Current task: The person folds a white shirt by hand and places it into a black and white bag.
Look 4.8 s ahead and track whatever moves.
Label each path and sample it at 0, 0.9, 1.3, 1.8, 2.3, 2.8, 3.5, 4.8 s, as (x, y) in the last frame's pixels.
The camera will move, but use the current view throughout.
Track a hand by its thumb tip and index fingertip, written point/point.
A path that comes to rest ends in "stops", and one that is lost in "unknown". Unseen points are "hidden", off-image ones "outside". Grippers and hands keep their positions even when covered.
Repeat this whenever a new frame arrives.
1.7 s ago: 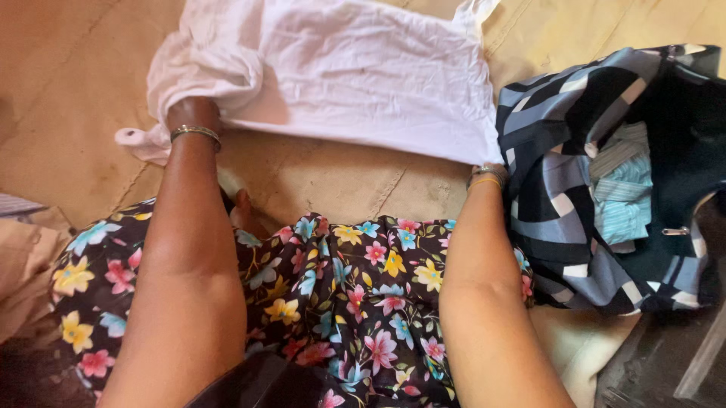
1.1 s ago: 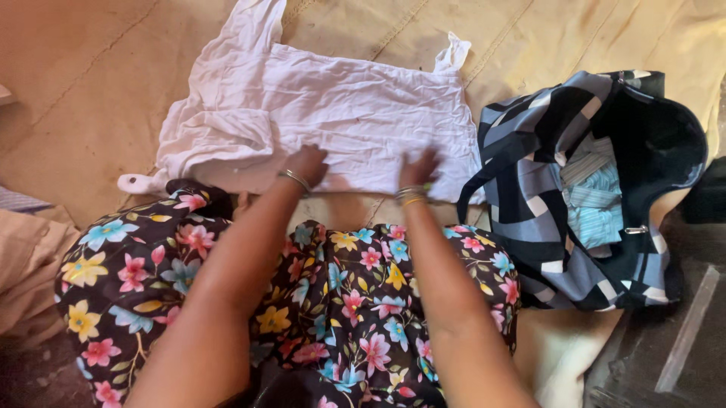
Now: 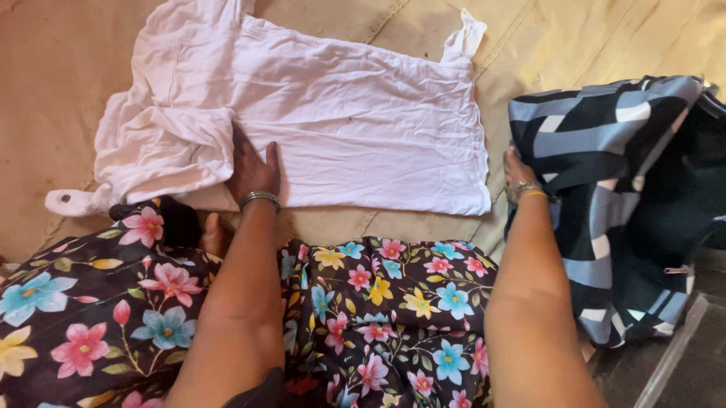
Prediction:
black and white patterned bag: (624, 204) (603, 209) (600, 215) stops
left hand: (273, 143)/(227, 121) (273, 145)/(226, 122) (269, 146)/(222, 123) (272, 144)/(226, 123) (273, 142)/(225, 122) (274, 138)/(227, 121) (277, 139)/(250, 126) (273, 139)/(246, 135)
right hand: (505, 149)/(503, 160) (493, 117)/(516, 111) (349, 155)/(359, 118) (366, 128)/(369, 116) (446, 85)/(476, 61) (169, 184)/(130, 158) (485, 114)/(472, 93) (455, 136)/(454, 132)

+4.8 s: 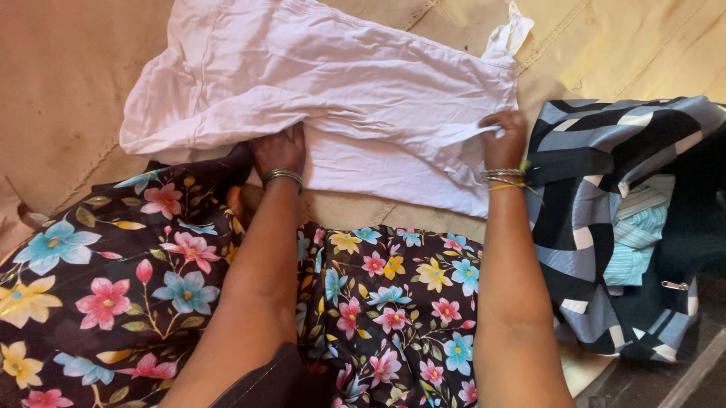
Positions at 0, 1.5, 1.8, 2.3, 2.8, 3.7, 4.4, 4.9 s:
white shirt: (329, 102) (344, 100) (335, 95) (342, 98) (340, 113) (325, 104) (329, 102) (325, 107)
left hand: (300, 121)/(273, 116) (259, 137)/(248, 133) (256, 151)/(246, 150) (346, 157)/(344, 175) (329, 113)/(313, 75) (268, 98)/(219, 69) (314, 114)/(284, 79) (315, 117)/(283, 83)
right hand: (483, 134)/(483, 129) (494, 165)/(486, 161) (477, 159)/(489, 153) (470, 175)/(498, 147) (403, 132)/(430, 107) (443, 125)/(482, 129) (442, 109)/(478, 99) (475, 88)/(494, 58)

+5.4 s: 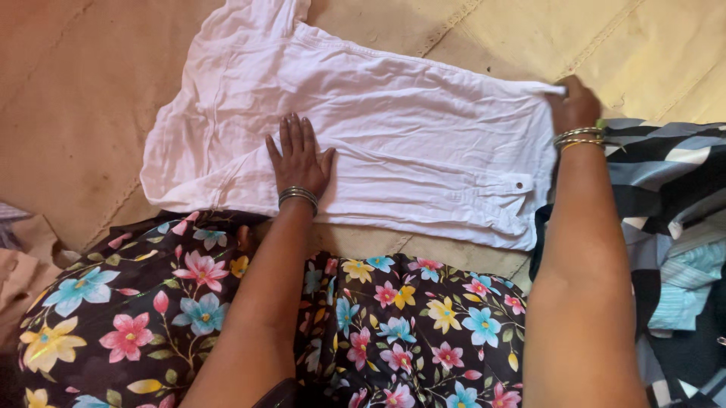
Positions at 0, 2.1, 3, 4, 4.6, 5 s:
white shirt: (352, 134) (337, 136) (360, 160) (368, 165) (341, 168) (374, 165)
left hand: (333, 149)/(303, 118) (188, 50)/(184, 34) (266, 139)/(205, 94) (240, 72)/(242, 67) (301, 164)/(302, 138) (280, 139)/(274, 120)
right hand: (542, 101)/(553, 96) (554, 152)/(566, 146) (521, 181)/(547, 164) (495, 163)/(492, 156) (504, 126)/(478, 107) (528, 180)/(523, 177)

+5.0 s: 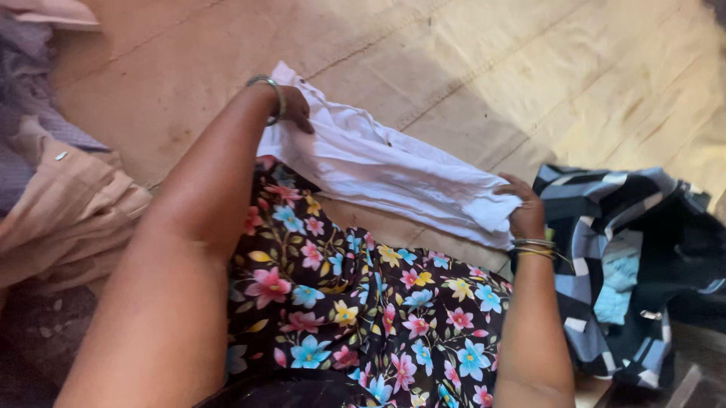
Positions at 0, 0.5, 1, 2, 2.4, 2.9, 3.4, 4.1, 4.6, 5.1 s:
white shirt: (386, 168) (383, 172) (372, 171) (372, 167) (369, 166) (367, 166) (368, 167) (367, 168) (368, 170) (373, 170)
left hand: (309, 134)/(303, 121) (291, 125)/(283, 110) (286, 118)/(280, 107) (325, 160)/(332, 159) (314, 167)/(321, 165) (331, 182)/(319, 176) (316, 175)/(337, 135) (326, 134)/(320, 126) (324, 128)/(317, 120) (339, 131)/(341, 127)
right hand: (504, 194)/(501, 190) (475, 199)/(481, 196) (472, 198)/(489, 175) (432, 197)/(439, 182) (436, 195)/(436, 189) (433, 189)/(433, 186) (420, 197)/(438, 168) (455, 195)/(469, 188) (464, 191)/(471, 179) (429, 183)/(438, 168)

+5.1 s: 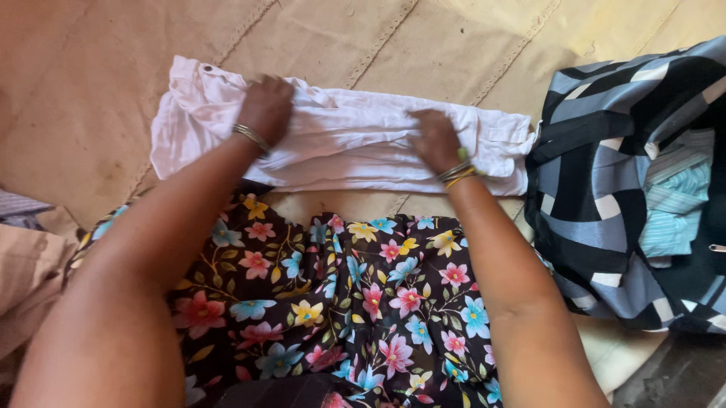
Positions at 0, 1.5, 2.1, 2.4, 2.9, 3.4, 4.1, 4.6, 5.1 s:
white shirt: (340, 138) (328, 130) (320, 136) stops
left hand: (287, 106)/(289, 100) (360, 149)/(355, 110) (364, 160)/(354, 113) stops
right hand: (411, 134)/(415, 114) (346, 123)/(353, 99) (421, 113)/(460, 101) (428, 106)/(470, 96) (405, 108)/(438, 90) (483, 112)/(496, 110) (472, 142)/(481, 143) (470, 135)/(477, 136) (473, 120)/(464, 129)

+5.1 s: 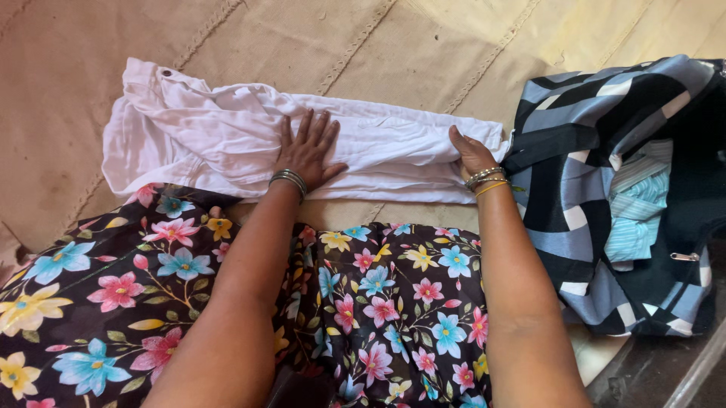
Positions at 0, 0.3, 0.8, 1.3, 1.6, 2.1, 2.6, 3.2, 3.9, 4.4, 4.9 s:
left hand: (347, 168)/(335, 121) (347, 168)/(335, 122) (347, 169)/(335, 122) (346, 168)/(333, 122) (347, 167)/(334, 121) (293, 134)/(259, 98) (263, 120)/(226, 92) (364, 168)/(350, 126) stops
right hand: (453, 128)/(444, 136) (451, 129)/(454, 145) (448, 147)/(465, 135) (377, 149)/(395, 114) (390, 143)/(412, 112) (389, 143)/(410, 112) (390, 144)/(411, 113) (474, 157)/(512, 164) (471, 150)/(513, 139) (472, 154)/(509, 155) (483, 150)/(488, 147)

